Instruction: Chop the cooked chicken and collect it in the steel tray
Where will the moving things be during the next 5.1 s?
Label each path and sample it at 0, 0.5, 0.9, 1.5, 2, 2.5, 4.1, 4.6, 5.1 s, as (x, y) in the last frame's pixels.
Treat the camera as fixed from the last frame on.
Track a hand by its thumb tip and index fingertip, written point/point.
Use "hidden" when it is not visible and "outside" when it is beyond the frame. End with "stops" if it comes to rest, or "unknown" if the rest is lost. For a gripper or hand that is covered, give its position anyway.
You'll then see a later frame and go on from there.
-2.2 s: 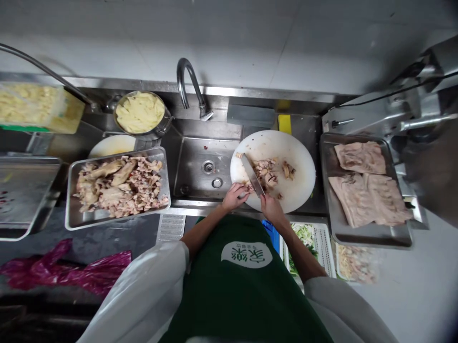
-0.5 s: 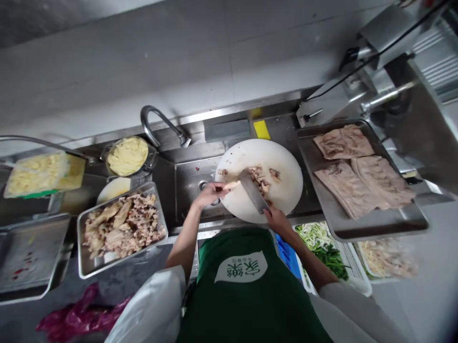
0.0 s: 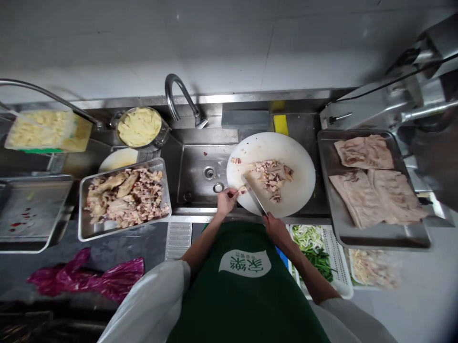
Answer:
steel cleaver: (254, 196) (238, 180) (303, 178) (309, 159) (290, 165) (285, 164) (287, 185) (235, 186) (178, 187)
pile of chopped chicken: (269, 177) (269, 177) (269, 177) (269, 177) (269, 177) (269, 177) (281, 177) (193, 183) (130, 205)
small strip of cooked chicken: (241, 191) (239, 194) (256, 178) hidden hidden hidden hidden hidden hidden
left hand: (239, 193)/(237, 194) (237, 195)/(237, 195) (262, 183)/(265, 184) (284, 179)/(285, 179) (283, 180)/(282, 184) (257, 166)/(254, 161) (293, 198)/(291, 182) (217, 193)/(211, 179) (140, 193)/(142, 189)
right hand: (268, 218)/(267, 221) (248, 198)/(248, 201) (301, 201)/(300, 205) (302, 185)/(300, 188) (292, 183)/(289, 184) (287, 183)/(284, 186) (283, 207)/(280, 214) unknown

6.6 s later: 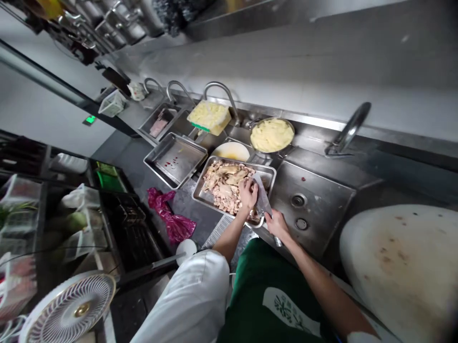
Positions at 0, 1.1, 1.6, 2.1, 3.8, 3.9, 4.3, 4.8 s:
steel cleaver: (261, 196) (284, 206) (393, 252) outside hidden outside (451, 268) (454, 270)
cooked chicken leg: hidden (214, 180) (283, 209) (416, 279) (393, 273) (394, 276) (391, 275) (389, 276)
left hand: (251, 184)/(251, 178) (214, 183)/(213, 183) (273, 206)/(272, 212) (409, 285)/(390, 273) (364, 283)/(360, 289) (364, 283)/(360, 289) (361, 282)/(359, 289) (365, 286)/(363, 292)
right hand: (264, 213)/(264, 217) (282, 228)/(285, 235) (389, 288)/(389, 292) outside outside unknown

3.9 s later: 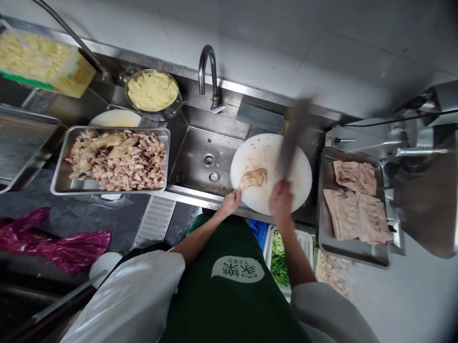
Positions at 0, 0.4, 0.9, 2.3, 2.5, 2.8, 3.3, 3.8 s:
steel cleaver: (325, 109) (266, 160) (266, 159) (251, 161) (291, 125) (245, 167) (244, 166) (239, 173)
left hand: (240, 191)/(240, 197) (238, 191)/(239, 197) (239, 192)/(240, 197) (235, 189)/(234, 192) (235, 190)/(234, 191) (232, 189)/(231, 191) stops

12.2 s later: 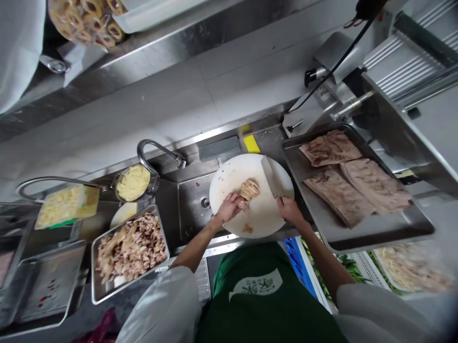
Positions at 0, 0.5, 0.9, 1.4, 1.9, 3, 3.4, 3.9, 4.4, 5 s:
steel cleaver: (272, 178) (244, 192) (246, 198) (245, 196) (223, 195) (242, 194) (232, 184) (226, 186) (234, 185) (277, 188)
handful of chicken slices: (241, 202) (232, 202) (225, 202) (226, 197) (222, 202) (225, 203) (217, 207) (208, 209) (213, 209) (224, 202)
right hand: (278, 199)/(277, 206) (259, 213)/(262, 218) (259, 216)/(262, 219) (258, 214)/(259, 214) (236, 215)/(238, 214) (251, 212)/(253, 212) (240, 209)/(243, 210) (232, 210)/(234, 208) (241, 205)/(245, 206) (277, 204)/(280, 208)

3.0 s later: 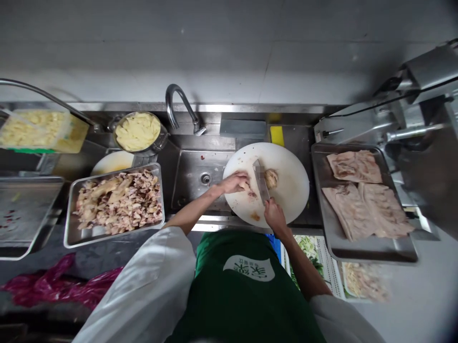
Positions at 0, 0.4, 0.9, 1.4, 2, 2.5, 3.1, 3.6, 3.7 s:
steel cleaver: (261, 182) (258, 169) (248, 169) (257, 171) (300, 187) (303, 188) (306, 183) (307, 185) hidden
handful of chicken slices: (247, 186) (244, 188) (236, 186) (243, 188) (268, 185) (268, 185) (261, 189) (252, 192) (252, 192)
left hand: (245, 191)/(250, 186) (243, 195)/(240, 188) (236, 196)/(237, 194) (241, 192)/(241, 185) (268, 190)/(280, 181) (269, 182)/(274, 174) (271, 175)/(267, 177) unknown
right hand: (267, 202)/(267, 202) (260, 196)/(261, 198) (249, 195)/(250, 193) (260, 193)/(261, 194) (295, 202)/(296, 206) (301, 203)/(304, 210) stops

